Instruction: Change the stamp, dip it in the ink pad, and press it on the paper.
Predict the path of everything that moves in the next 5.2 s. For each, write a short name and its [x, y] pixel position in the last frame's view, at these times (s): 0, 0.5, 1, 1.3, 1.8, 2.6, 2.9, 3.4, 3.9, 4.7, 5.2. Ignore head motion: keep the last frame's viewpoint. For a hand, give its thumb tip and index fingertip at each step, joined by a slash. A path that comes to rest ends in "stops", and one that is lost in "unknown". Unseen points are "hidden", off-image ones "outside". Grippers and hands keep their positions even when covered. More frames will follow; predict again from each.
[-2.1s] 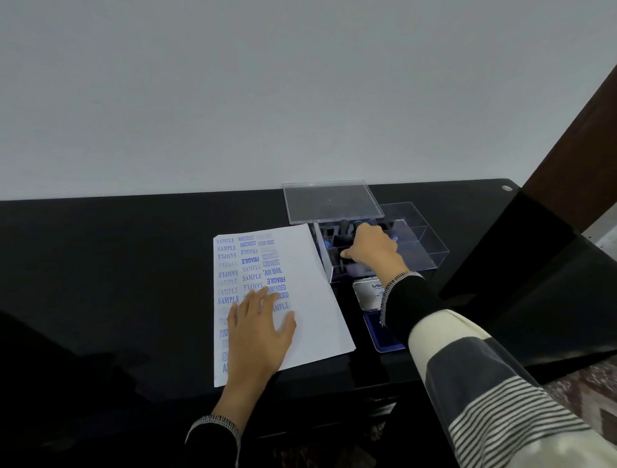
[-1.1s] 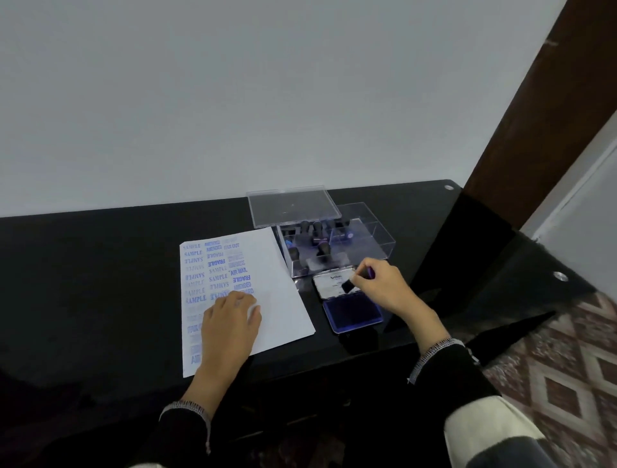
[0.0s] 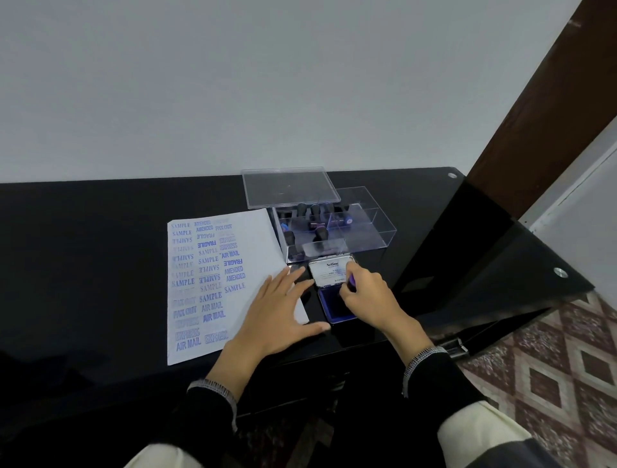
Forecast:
black rubber stamp with purple top: [351, 284] [346, 285] [345, 282] [352, 294] [344, 280] [342, 281] [345, 290] [341, 280] [346, 291] [341, 284] [338, 285]
right hand: [344, 287]/[352, 287] [343, 286]/[347, 284] [342, 287]/[345, 284] [345, 291]/[353, 293] [340, 286]/[343, 283] [338, 286]/[342, 284] [339, 289]/[346, 288] [338, 285]/[339, 282] [340, 288]/[347, 289] [338, 286]/[342, 282] [338, 286]/[343, 282]

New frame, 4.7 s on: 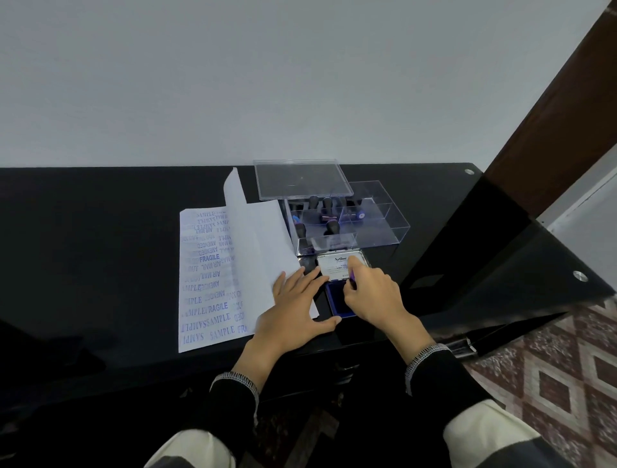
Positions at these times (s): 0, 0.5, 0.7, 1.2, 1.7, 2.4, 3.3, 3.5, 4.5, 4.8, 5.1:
black rubber stamp with purple top: [352, 280] [349, 280] [357, 278] [341, 268] [277, 268] [243, 273] [243, 277] [242, 277] stops
left hand: [341, 313]/[327, 270] [341, 314]/[327, 269] [341, 314]/[327, 269] [275, 267]/[288, 257] [217, 295]/[218, 279] [218, 295]/[226, 283] [217, 296]/[229, 286] [217, 296]/[229, 286] [216, 295]/[223, 279] [214, 290]/[196, 267] [209, 288]/[192, 264]
right hand: [349, 281]/[354, 277] [349, 281]/[354, 278] [352, 282]/[357, 280] [336, 266]/[345, 273] [274, 260]/[276, 267] [232, 267]/[248, 271] [231, 273]/[246, 272] [232, 273]/[246, 272] [229, 275]/[241, 274] stops

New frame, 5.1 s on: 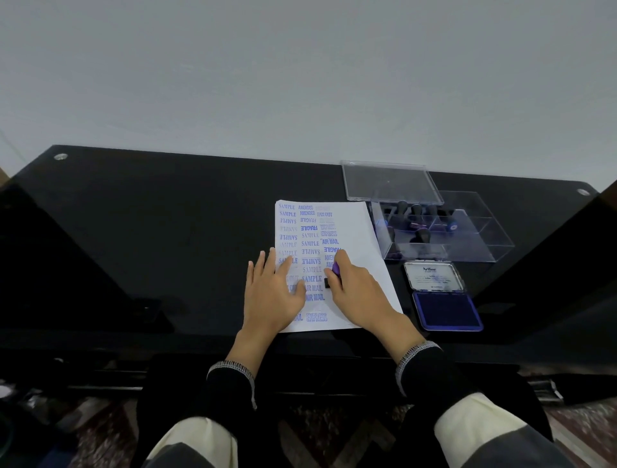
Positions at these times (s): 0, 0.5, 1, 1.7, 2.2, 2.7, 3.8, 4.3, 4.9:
black rubber stamp with purple top: [334, 274] [333, 272] [334, 273] [390, 270] [403, 264] [493, 300] [454, 291] [463, 312] [457, 294]
left hand: [301, 277]/[287, 253] [301, 277]/[287, 252] [302, 277]/[287, 251] [304, 275]/[288, 252] [304, 272]/[297, 251] [424, 309]/[418, 285] [432, 323]/[419, 280] stops
right hand: [325, 269]/[336, 271] [326, 265]/[336, 268] [326, 268]/[338, 272] [402, 258]/[395, 267] [410, 255]/[407, 264] [483, 286]/[489, 307] [453, 283]/[458, 291] [457, 302]/[466, 312] [452, 286]/[459, 294]

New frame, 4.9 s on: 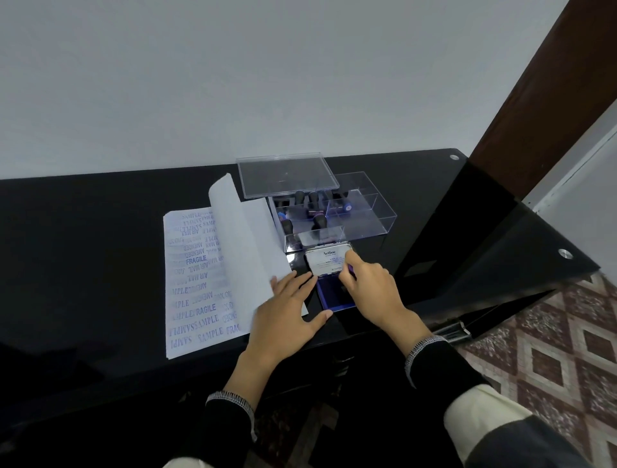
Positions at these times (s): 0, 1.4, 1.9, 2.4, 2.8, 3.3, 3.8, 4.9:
black rubber stamp with purple top: [350, 272] [348, 276] [351, 275] [346, 267] [354, 284] [347, 270] [352, 279] [327, 266]
left hand: [330, 305]/[316, 267] [331, 306]/[315, 268] [331, 305]/[316, 267] [331, 305]/[316, 267] [330, 305]/[315, 267] [330, 306]/[315, 267] [330, 306]/[315, 267] [268, 273]/[277, 263]
right hand: [345, 266]/[351, 272] [345, 269]/[351, 273] [346, 270]/[352, 275] [342, 262]/[349, 268] [349, 277]/[357, 285] [343, 264]/[349, 269] [348, 276]/[356, 282] [326, 255]/[328, 267]

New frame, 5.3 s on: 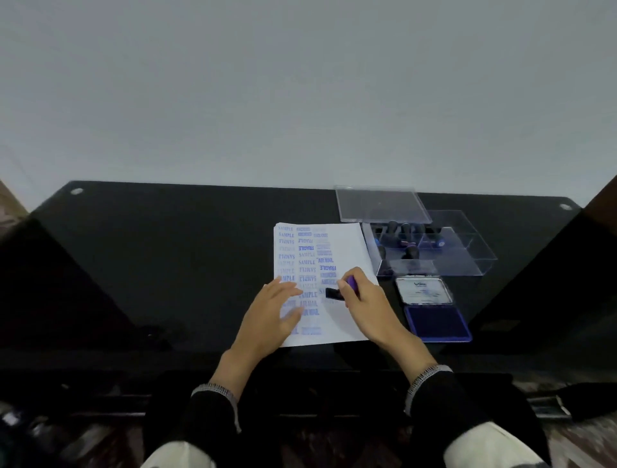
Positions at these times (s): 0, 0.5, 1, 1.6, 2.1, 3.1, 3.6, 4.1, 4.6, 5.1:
black rubber stamp with purple top: [343, 289] [332, 296] [331, 299] [327, 301] [328, 298] [328, 296] [328, 301] [328, 299] [327, 293] [328, 300]
left hand: [300, 306]/[302, 290] [306, 310]/[314, 297] [305, 311]/[316, 299] [305, 310]/[316, 300] [301, 305]/[284, 284] [299, 303]/[283, 279] stops
right hand: [340, 280]/[343, 289] [325, 289]/[336, 296] [323, 292]/[333, 298] [323, 293]/[330, 298] [321, 291]/[330, 294] [321, 288]/[330, 291] [323, 295]/[331, 297] [322, 292]/[330, 296] [322, 284]/[331, 289] [322, 294]/[330, 296]

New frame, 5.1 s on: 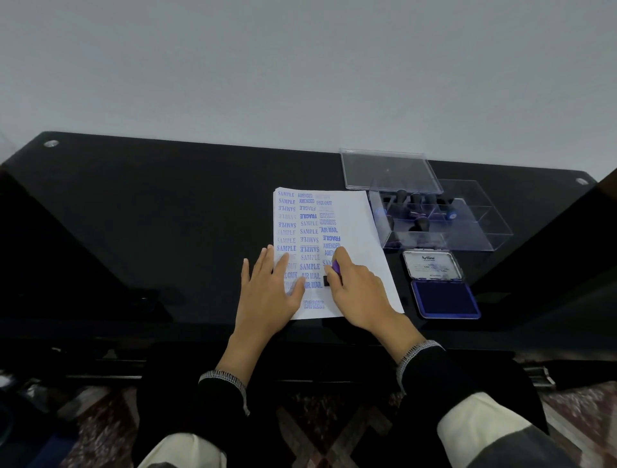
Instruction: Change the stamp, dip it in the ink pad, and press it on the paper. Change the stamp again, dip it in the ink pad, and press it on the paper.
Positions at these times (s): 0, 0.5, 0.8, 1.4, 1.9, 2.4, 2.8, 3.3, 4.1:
black rubber stamp with purple top: [333, 272] [332, 273] [333, 270] [332, 272] [385, 259] [382, 264] [366, 267] [446, 237] [417, 204]
left hand: [301, 275]/[284, 248] [301, 275]/[284, 248] [301, 275]/[284, 248] [301, 275]/[284, 248] [301, 275]/[285, 248] [300, 274]/[285, 247] [302, 277]/[291, 257] [347, 262]/[345, 249] [346, 263]/[346, 251]
right hand: [326, 266]/[336, 268] [327, 267]/[336, 269] [326, 263]/[335, 267] [326, 264]/[335, 264] [397, 250]/[391, 259] [393, 252]/[387, 260] [355, 268]/[359, 268] [438, 229]/[442, 234] [407, 209]/[419, 202]

